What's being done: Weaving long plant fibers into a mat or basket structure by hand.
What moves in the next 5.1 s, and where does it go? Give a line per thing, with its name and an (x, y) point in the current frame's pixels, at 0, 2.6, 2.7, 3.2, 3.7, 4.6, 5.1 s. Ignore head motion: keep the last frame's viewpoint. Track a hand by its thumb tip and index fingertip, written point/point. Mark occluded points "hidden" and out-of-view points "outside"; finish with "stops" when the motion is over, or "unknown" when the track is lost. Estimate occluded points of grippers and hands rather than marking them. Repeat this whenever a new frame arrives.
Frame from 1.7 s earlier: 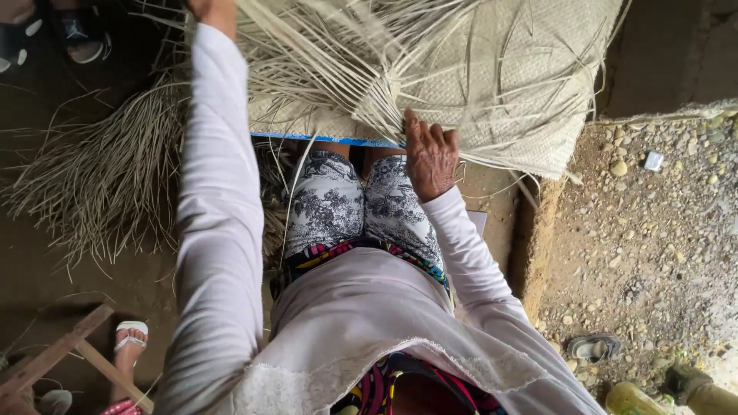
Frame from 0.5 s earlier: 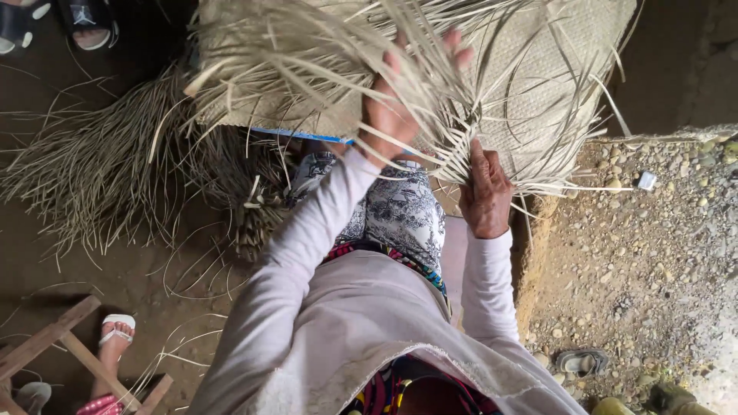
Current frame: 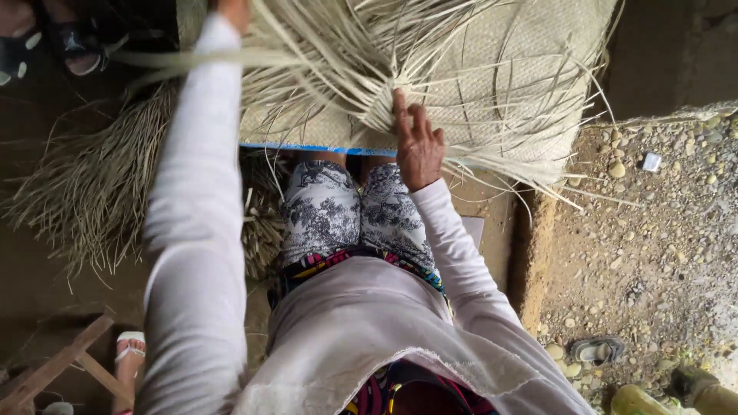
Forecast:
partly woven fiber piece with loose ends: (386, 92) (373, 104) stops
single long pale fiber strip: hidden (51, 169) (56, 124) (328, 192) (256, 167) (86, 100) (298, 113)
left hand: (300, 52)/(298, 49) outside (22, 212)/(40, 191) (328, 207)/(333, 213) (274, 175)/(301, 161) (134, 127)/(145, 123) (308, 154)/(316, 144)
right hand: (401, 123)/(401, 92) (336, 171)/(336, 145) (324, 169)/(318, 147) (327, 173)/(335, 137) (332, 208)/(319, 194) (518, 163)/(506, 161) (342, 167)/(336, 177)

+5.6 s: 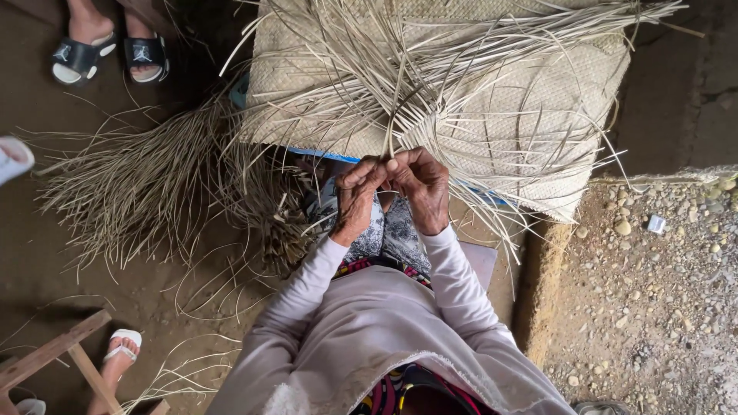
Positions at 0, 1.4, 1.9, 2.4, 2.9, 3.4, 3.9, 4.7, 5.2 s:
single long pale fiber strip: (394, 115) (337, 102) (353, 159) (366, 150) (415, 150) (417, 119) (420, 115) hidden hidden
left hand: (387, 165)/(389, 161) (346, 104)/(358, 105) (212, 46)/(208, 51) (318, 51)/(284, 22) (401, 154)/(402, 155) (400, 128)/(390, 125) (406, 125)/(399, 131) (411, 122)/(395, 121) (384, 109)/(390, 104)
right hand: (380, 158)/(383, 163) (402, 178)/(407, 184) (493, 244)/(489, 241) (408, 173)/(408, 172) (432, 143)/(435, 148) (448, 100)/(448, 109) stops

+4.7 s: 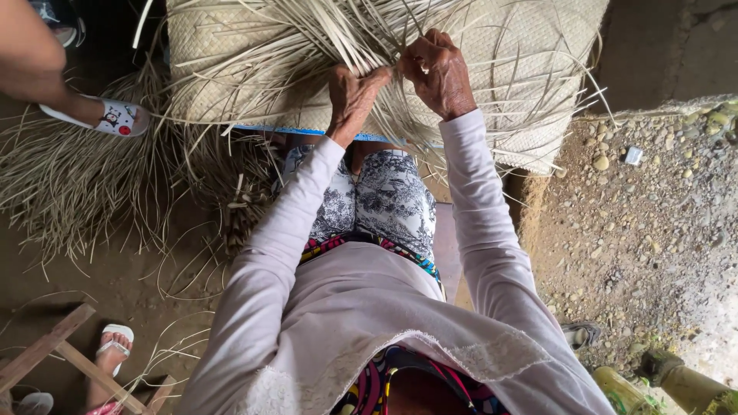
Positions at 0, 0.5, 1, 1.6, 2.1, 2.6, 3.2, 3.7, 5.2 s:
partly woven fiber piece with loose ends: (386, 71) (381, 69) (380, 78) (375, 84) (381, 86) (380, 87) (385, 97) (384, 100) (388, 94)
left hand: (373, 80)/(355, 82) (341, 67)/(347, 61) (385, 81)/(355, 88) (345, 91)/(377, 82) (383, 97)/(357, 90) (356, 100)/(373, 92) (389, 111)/(370, 102) (380, 110)/(379, 116) (356, 113)/(369, 107)
right hand: (409, 58)/(406, 65) (404, 55)/(404, 67) (433, 66)/(432, 58) (391, 81)/(389, 82) (392, 88)/(396, 95) (392, 103)/(392, 105) (395, 115)/(400, 125) (392, 92)/(390, 106) (549, 75)/(588, 58)

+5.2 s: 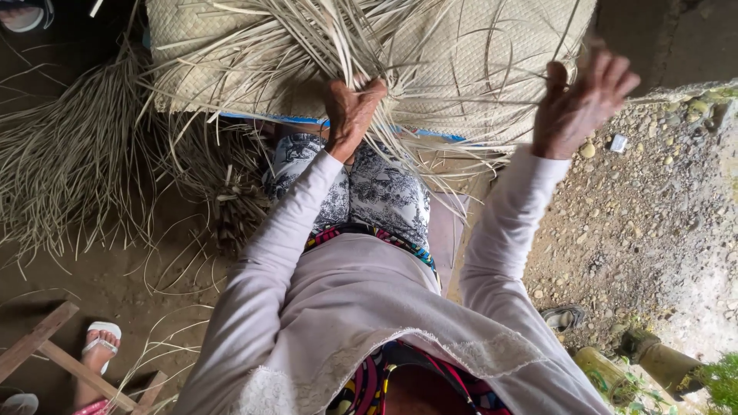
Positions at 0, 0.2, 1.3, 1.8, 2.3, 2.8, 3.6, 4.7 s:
partly woven fiber piece with loose ends: (381, 81) (379, 82) (373, 96) (372, 96) (369, 98) (367, 91) (372, 87) (386, 87)
left hand: (347, 101)/(360, 95) (359, 86)/(353, 89) (329, 79)/(317, 81) (347, 109)/(344, 109) (359, 104)/(347, 124) (356, 97)/(348, 108) (357, 101)/(367, 112) (374, 101)/(379, 106)
right hand: (544, 61)/(584, 43) (481, 108)/(577, 53) (404, 112)/(395, 99) (401, 111)/(398, 95) (374, 75)/(366, 57) (369, 89)/(368, 54) (369, 78)/(360, 72) (407, 99)/(405, 102)

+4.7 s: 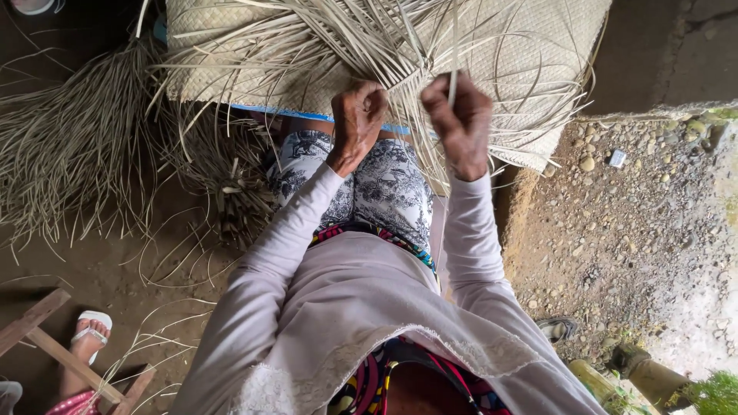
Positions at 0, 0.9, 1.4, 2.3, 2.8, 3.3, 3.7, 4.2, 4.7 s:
left hand: (389, 95)/(394, 100) (394, 100)/(398, 101) (391, 99)/(395, 97) (393, 101)/(395, 101) (394, 100)/(393, 104) (395, 98)/(395, 87) (373, 94)/(384, 92) (388, 100)/(393, 102) (394, 96)/(389, 109)
right hand: (426, 92)/(424, 95) (397, 119)/(396, 121) (401, 116)/(403, 117) (404, 115)/(406, 122) (395, 89)/(404, 111) (391, 87)/(391, 75) (387, 108)/(395, 67) (395, 109)/(396, 102) (403, 105)/(417, 123)

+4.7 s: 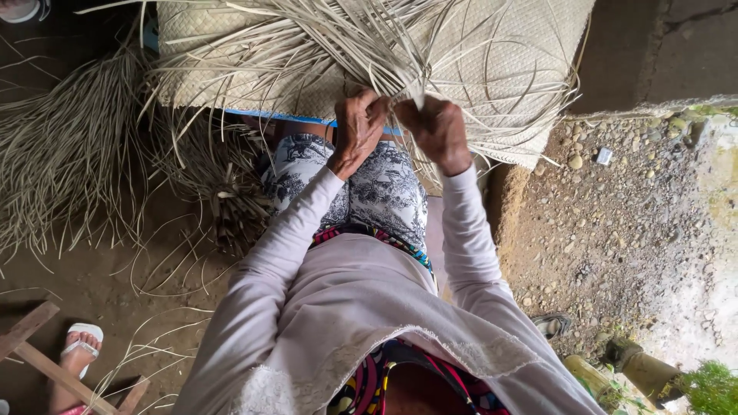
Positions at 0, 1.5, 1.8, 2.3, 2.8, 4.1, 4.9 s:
right hand: (396, 108)/(411, 125) (391, 113)/(404, 112) (392, 116)/(405, 117) (407, 106)/(414, 113) (403, 115)/(407, 113) (400, 82)/(404, 89) (397, 85)/(400, 93)

